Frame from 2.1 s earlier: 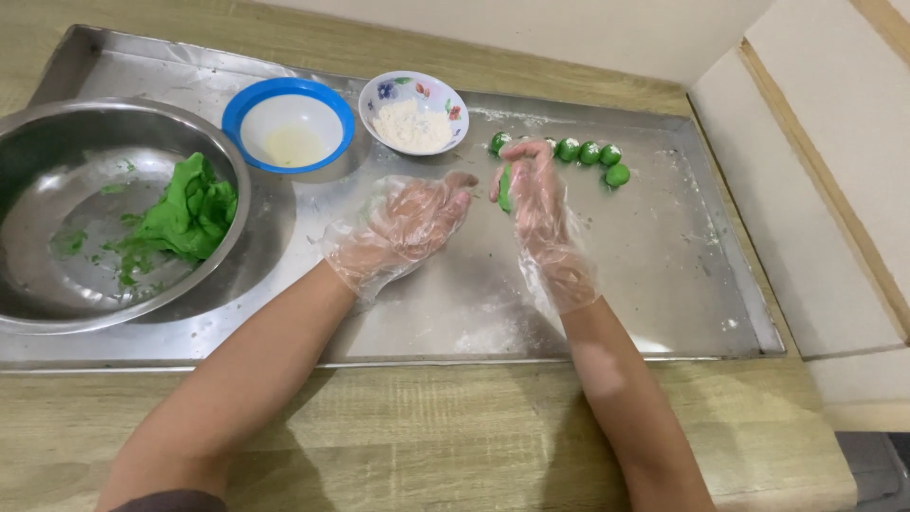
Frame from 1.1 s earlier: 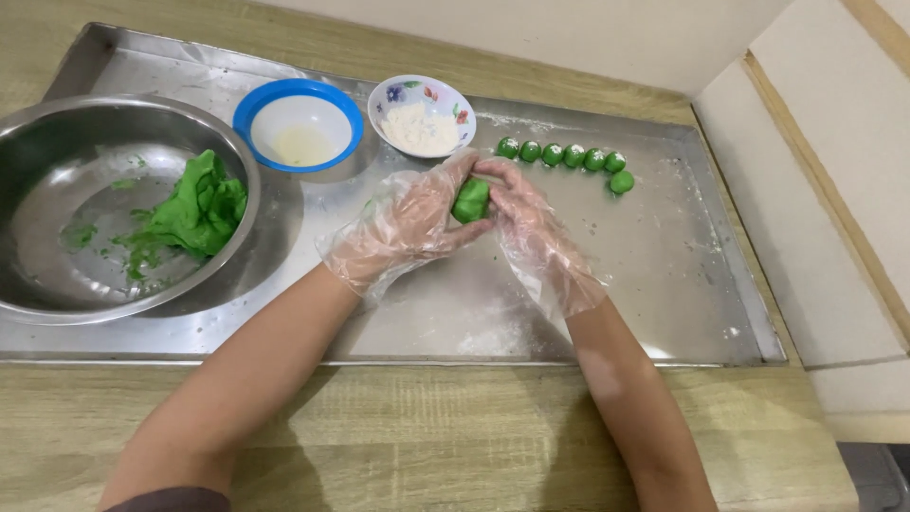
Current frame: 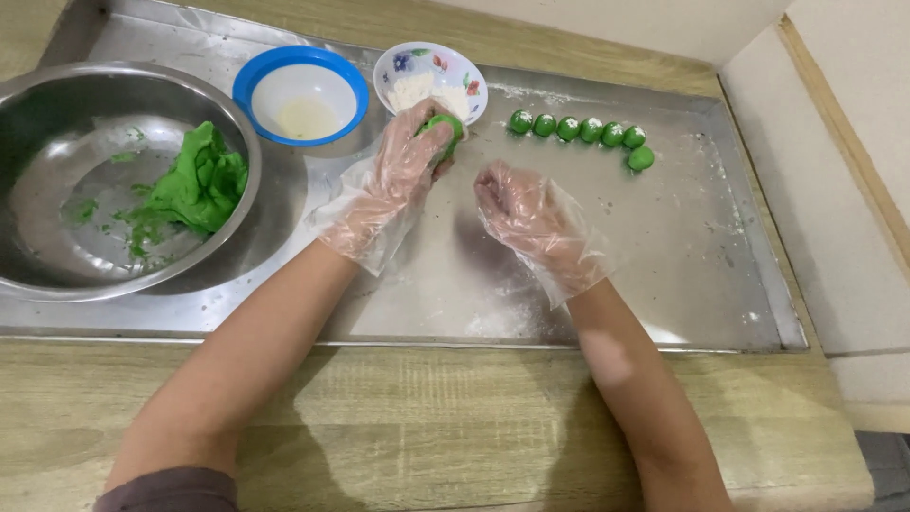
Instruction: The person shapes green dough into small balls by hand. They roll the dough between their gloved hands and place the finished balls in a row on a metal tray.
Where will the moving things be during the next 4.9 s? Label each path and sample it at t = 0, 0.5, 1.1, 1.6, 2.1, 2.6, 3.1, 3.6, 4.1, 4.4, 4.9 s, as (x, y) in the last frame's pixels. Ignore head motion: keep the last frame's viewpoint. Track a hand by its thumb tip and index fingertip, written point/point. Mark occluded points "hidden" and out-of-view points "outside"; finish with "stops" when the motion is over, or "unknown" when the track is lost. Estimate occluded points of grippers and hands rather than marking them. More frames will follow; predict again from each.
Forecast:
green dough ball: (442, 137) (463, 164) (483, 180) (491, 181) (486, 182) (491, 183) (501, 181) (490, 187) (498, 190) (492, 199) (485, 193)
left hand: (452, 132)/(462, 133) (460, 156)/(468, 140) (479, 178)/(483, 146) (493, 168)/(495, 167) (493, 172)/(467, 187) (493, 156)/(470, 193) (505, 175)/(486, 201) (502, 180)/(500, 181) (502, 177)/(498, 188) (507, 194)/(513, 180) (496, 161)/(510, 168)
right hand: (508, 177)/(502, 175) (487, 179)/(484, 195) (462, 211)/(478, 200) (483, 195)/(493, 216) (484, 180)/(486, 195) (484, 179)/(498, 210) (520, 146)/(502, 201) (468, 196)/(470, 130) (456, 218)/(478, 134) (437, 222)/(453, 149) (446, 199)/(453, 145)

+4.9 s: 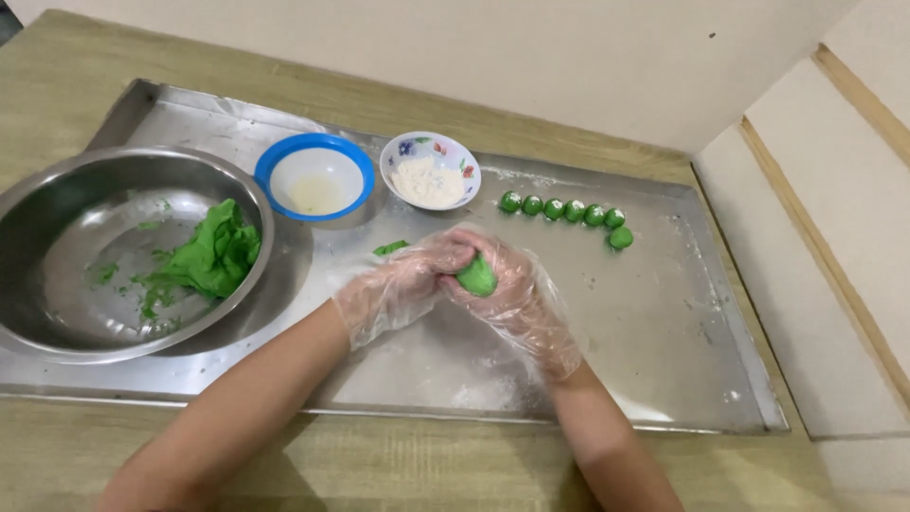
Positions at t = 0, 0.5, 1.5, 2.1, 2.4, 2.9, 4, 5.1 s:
green dough ball: (475, 274) (512, 266) (533, 245) (475, 245) (472, 250) (487, 247) (461, 241) (457, 241)
left hand: (486, 246)/(498, 252) (424, 216)/(428, 255) (454, 258)/(460, 242) (473, 242)/(466, 227) (479, 256)/(470, 240) (450, 245)/(468, 235) (460, 249)/(442, 238) (456, 244)/(451, 234)
right hand: (439, 279)/(448, 233) (484, 256)/(484, 217) (497, 245)/(512, 252) (443, 252)/(462, 266) (455, 261)/(470, 277) (461, 251)/(466, 249) (455, 250)/(462, 232) (458, 258)/(462, 233)

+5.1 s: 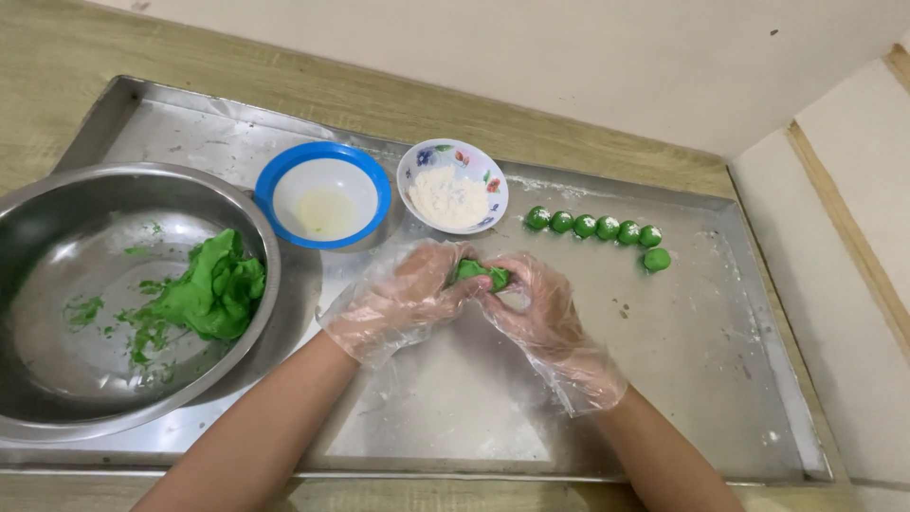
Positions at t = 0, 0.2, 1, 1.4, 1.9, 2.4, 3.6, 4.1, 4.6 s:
green dough ball: (482, 274) (497, 273) (488, 270) (489, 267) (515, 266) (521, 272) (536, 293) (533, 278) (529, 263)
left hand: (483, 283)/(477, 269) (487, 273)/(479, 277) (473, 234)/(473, 253) (475, 244)/(482, 242) (486, 266)/(496, 250) (488, 268)/(497, 257) (459, 296)/(446, 282) (426, 278)/(414, 284) (415, 277)/(404, 286)
right hand: (482, 290)/(486, 263) (480, 282)/(490, 264) (477, 284)/(490, 262) (476, 283)/(495, 258) (495, 279)/(504, 264) (504, 282)/(499, 263) (552, 246)/(513, 271) (508, 264)/(505, 266) (508, 261)/(512, 248)

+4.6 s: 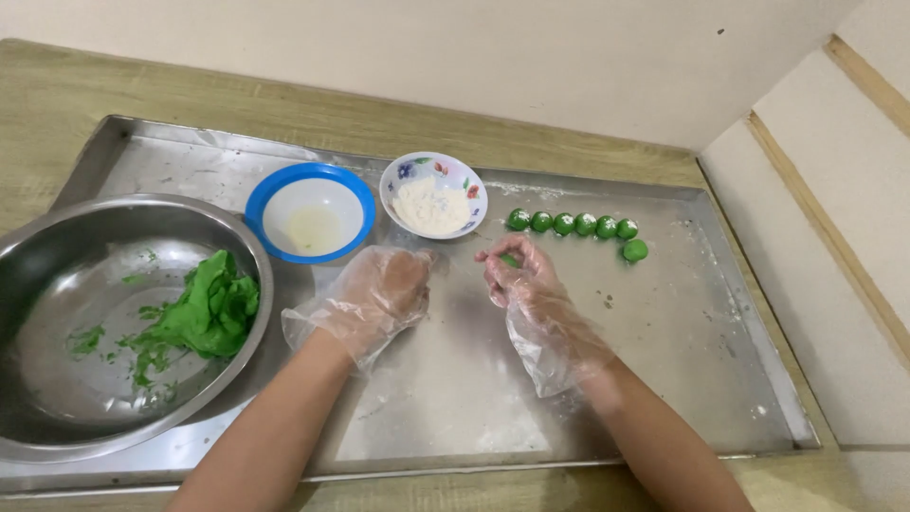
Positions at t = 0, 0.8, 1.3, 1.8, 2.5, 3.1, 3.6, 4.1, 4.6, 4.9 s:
green dough ball: (510, 262) (496, 265) (502, 285) (501, 266) (490, 293) (500, 293) (507, 279) (499, 287) (505, 287) (514, 276)
irregular scrap of green dough: hidden hidden hidden (448, 282) (459, 278) (456, 269) (441, 280) (459, 284) (439, 304) (440, 307)
left hand: (403, 284)/(393, 294) (443, 277)/(422, 278) (450, 283)/(431, 279) (450, 303)/(443, 269) (464, 296)/(455, 273) (460, 269)/(462, 255) (464, 289)/(450, 267) (466, 294)/(444, 278) (452, 268)/(437, 254) (457, 294)/(437, 276)
right hand: (490, 261)/(493, 250) (510, 246)/(481, 247) (498, 248)/(488, 287) (489, 272)/(483, 258) (459, 284)/(464, 282) (473, 286)/(473, 293) (485, 275)/(492, 250) (471, 281)/(473, 272) (478, 288)/(482, 276) (497, 272)/(493, 266)

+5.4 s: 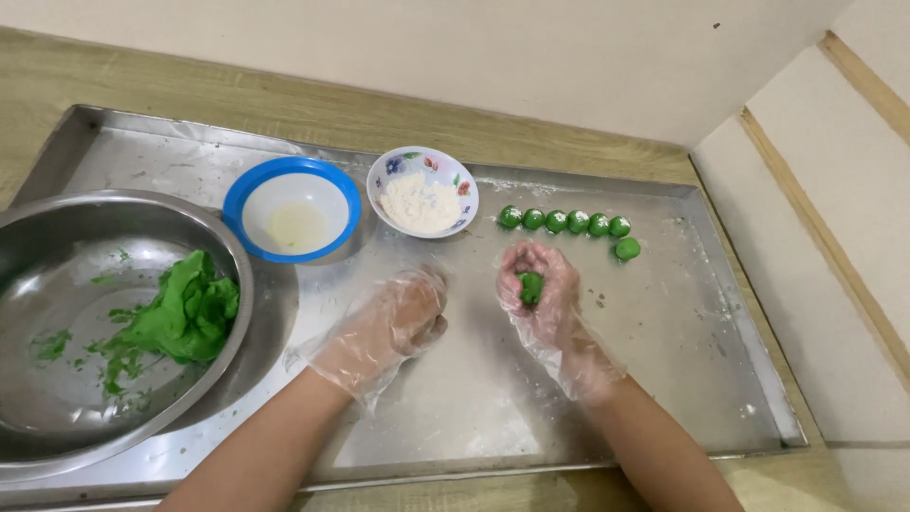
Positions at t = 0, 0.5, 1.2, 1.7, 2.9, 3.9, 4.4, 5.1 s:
green dough ball: (530, 287) (522, 295) (499, 290) (486, 266) (491, 282) (479, 267) (470, 277) (470, 285)
left hand: (450, 340)/(434, 317) (424, 317)/(410, 318) (400, 299)/(384, 300) (343, 267)/(357, 283) (488, 325)/(502, 250) (484, 289)/(480, 281) (472, 286)/(481, 258) (475, 284)/(469, 293)
right hand: (535, 247)/(509, 266) (523, 257)/(509, 283) (492, 255)/(480, 259) (472, 288)/(469, 247) (472, 287)/(459, 265) (477, 273)/(465, 282) (476, 282)/(464, 295) (483, 296)/(465, 261)

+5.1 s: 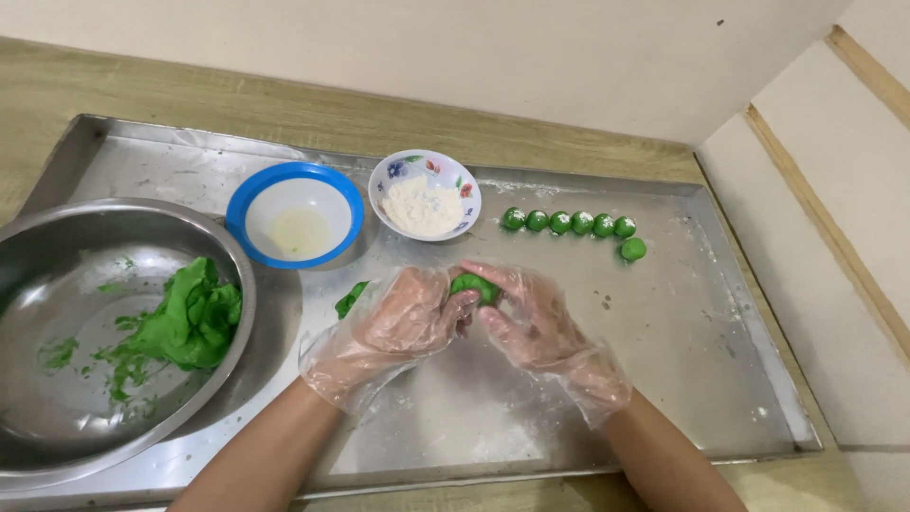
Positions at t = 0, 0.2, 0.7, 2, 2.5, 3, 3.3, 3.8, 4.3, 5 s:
green dough ball: (473, 289) (474, 286) (482, 293) (470, 287) (483, 289) (500, 302) (494, 291) (488, 289) (489, 292) (519, 297)
left hand: (478, 288)/(472, 297) (477, 291)/(477, 305) (458, 303)/(496, 298) (465, 299)/(451, 291) (456, 294)/(475, 274) (454, 297)/(474, 247) (462, 289)/(467, 244) (465, 291)/(469, 244) (470, 292)/(473, 244) (475, 293)/(476, 243)
right hand: (486, 300)/(468, 264) (493, 290)/(470, 264) (483, 296)/(474, 274) (485, 299)/(479, 263) (483, 296)/(474, 278) (473, 311)/(479, 298) (468, 292)/(466, 270) (477, 294)/(462, 270) (471, 295)/(465, 275) (524, 253)/(502, 301)

